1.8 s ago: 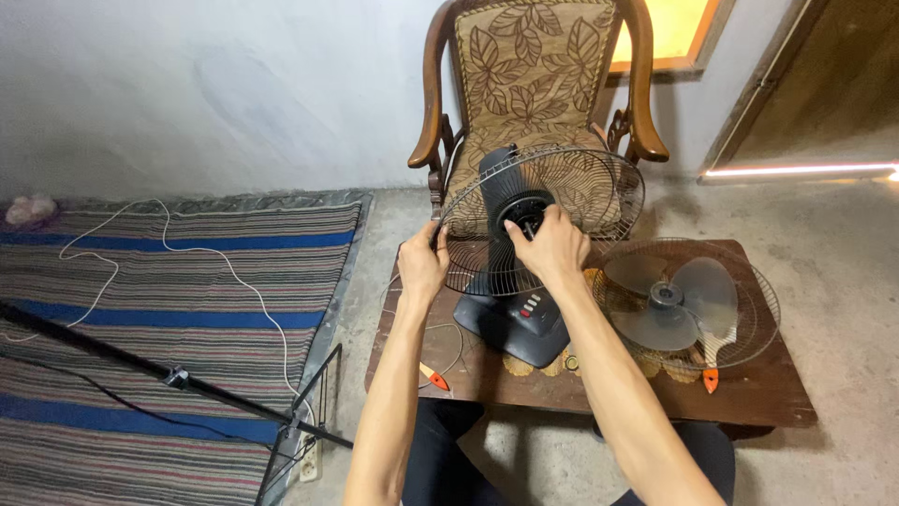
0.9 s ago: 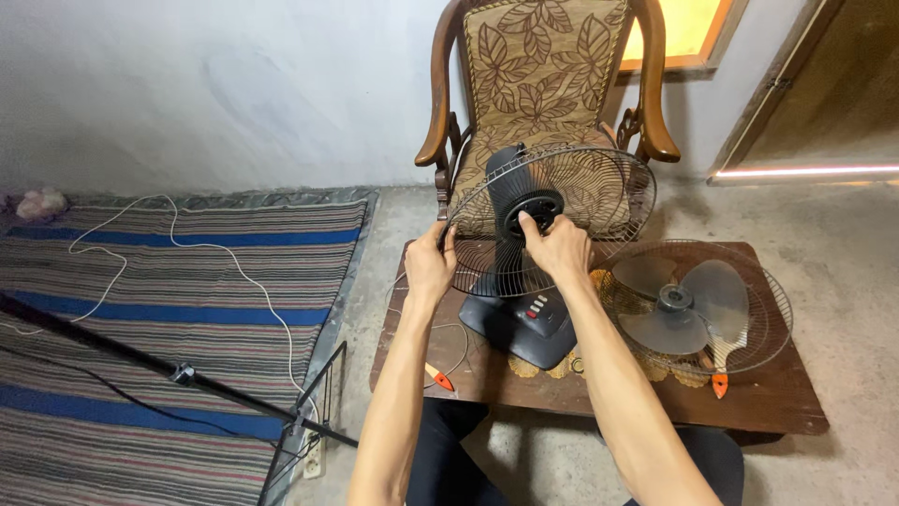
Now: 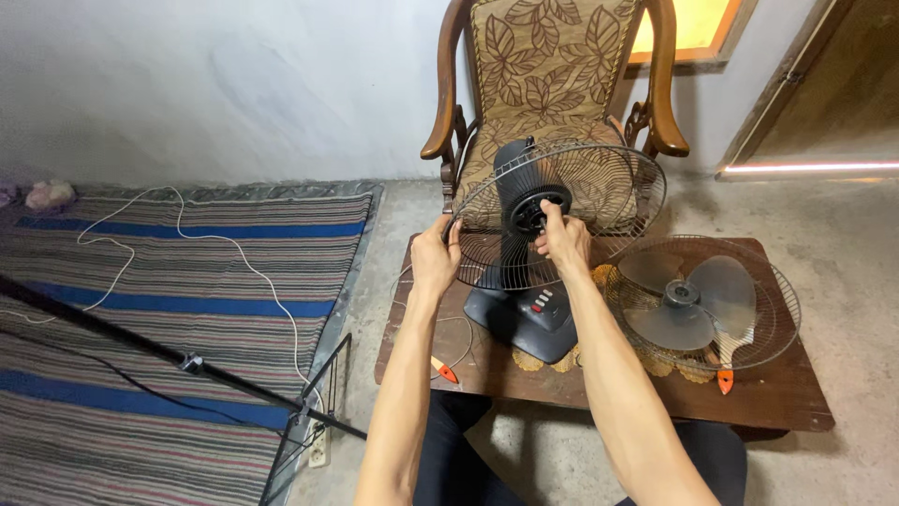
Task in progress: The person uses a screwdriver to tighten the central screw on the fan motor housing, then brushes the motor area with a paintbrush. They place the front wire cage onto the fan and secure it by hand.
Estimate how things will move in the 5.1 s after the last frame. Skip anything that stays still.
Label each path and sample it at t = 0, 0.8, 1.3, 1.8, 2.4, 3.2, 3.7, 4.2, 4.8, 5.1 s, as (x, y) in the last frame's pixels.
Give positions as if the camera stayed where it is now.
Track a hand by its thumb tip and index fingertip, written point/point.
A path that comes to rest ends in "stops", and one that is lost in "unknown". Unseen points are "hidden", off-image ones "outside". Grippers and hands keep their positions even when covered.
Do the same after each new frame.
left hand: (457, 221)/(453, 217) (478, 280)/(471, 278) (480, 283)/(482, 294) (484, 284)/(480, 294) (504, 198)/(474, 163) (484, 178)/(490, 159) (479, 181)/(490, 158) (488, 177)/(493, 158) stops
right hand: (545, 202)/(543, 232) (578, 307)/(584, 312) (603, 355)/(599, 347) (601, 351)/(605, 344) (532, 202)/(554, 211) (540, 197)/(532, 233) (543, 199)/(530, 232) (523, 214)/(562, 212) (532, 200)/(551, 220) (545, 199)/(534, 229)

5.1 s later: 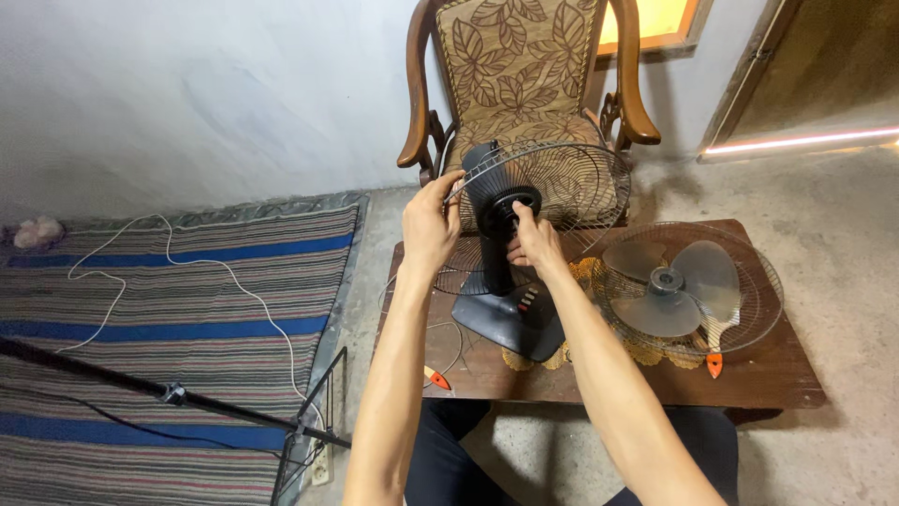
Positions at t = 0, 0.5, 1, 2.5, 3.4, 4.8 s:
left hand: (455, 192)/(459, 173) (454, 194)/(459, 173) (450, 197)/(456, 173) (421, 256)/(416, 262) (430, 253)/(416, 243) (477, 183)/(464, 169)
right hand: (519, 204)/(513, 235) (522, 204)/(514, 239) (524, 203)/(512, 235) (618, 171)/(617, 161) (604, 182)/(609, 177) (517, 204)/(512, 235)

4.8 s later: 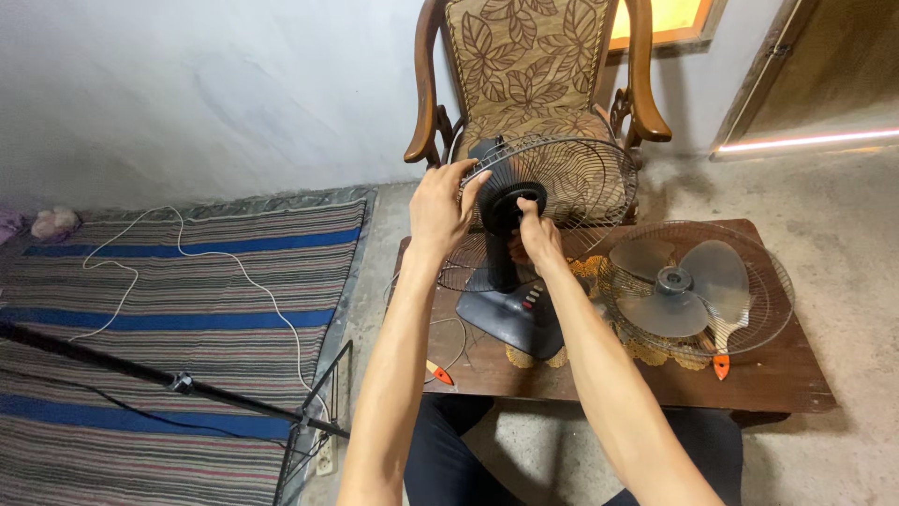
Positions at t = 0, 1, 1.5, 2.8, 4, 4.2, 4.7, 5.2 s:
left hand: (485, 177)/(472, 163) (482, 178)/(470, 166) (481, 177)/(471, 167) (467, 182)/(469, 165) (465, 188)/(472, 166) (460, 189)/(470, 166) (455, 212)/(431, 177) (422, 247)/(415, 246)
right hand: (525, 199)/(519, 231) (525, 200)/(519, 233) (530, 201)/(517, 237) (542, 214)/(536, 237) (530, 204)/(518, 238) (531, 203)/(517, 237) (537, 222)/(540, 235) (637, 206)/(643, 201)

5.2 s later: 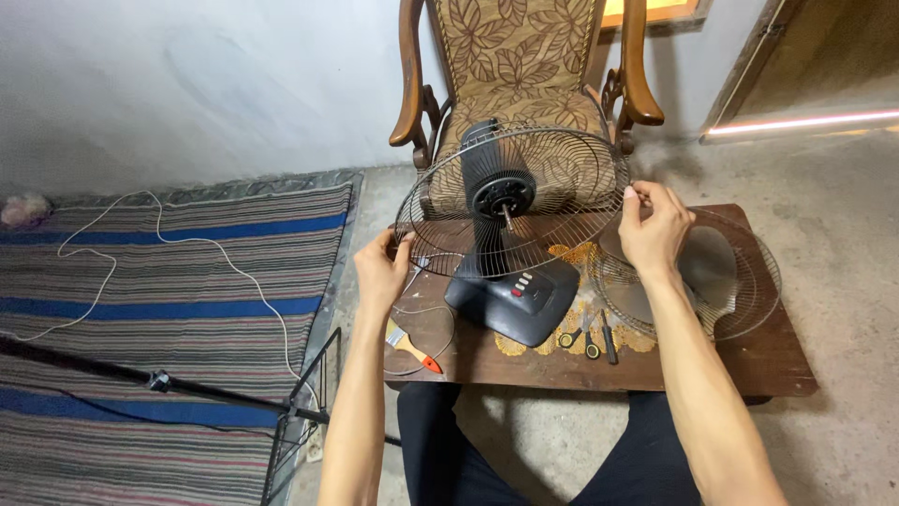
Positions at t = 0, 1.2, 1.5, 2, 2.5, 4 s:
left hand: (410, 234)/(403, 234) (411, 236)/(406, 234) (411, 235)/(405, 237) (412, 233)/(405, 235) (413, 238)/(404, 239) (494, 280)/(507, 279)
right hand: (630, 190)/(635, 185) (626, 188)/(630, 187) (627, 186)/(631, 186) (628, 187)/(632, 186) (629, 190)/(633, 185) (531, 266)/(531, 259)

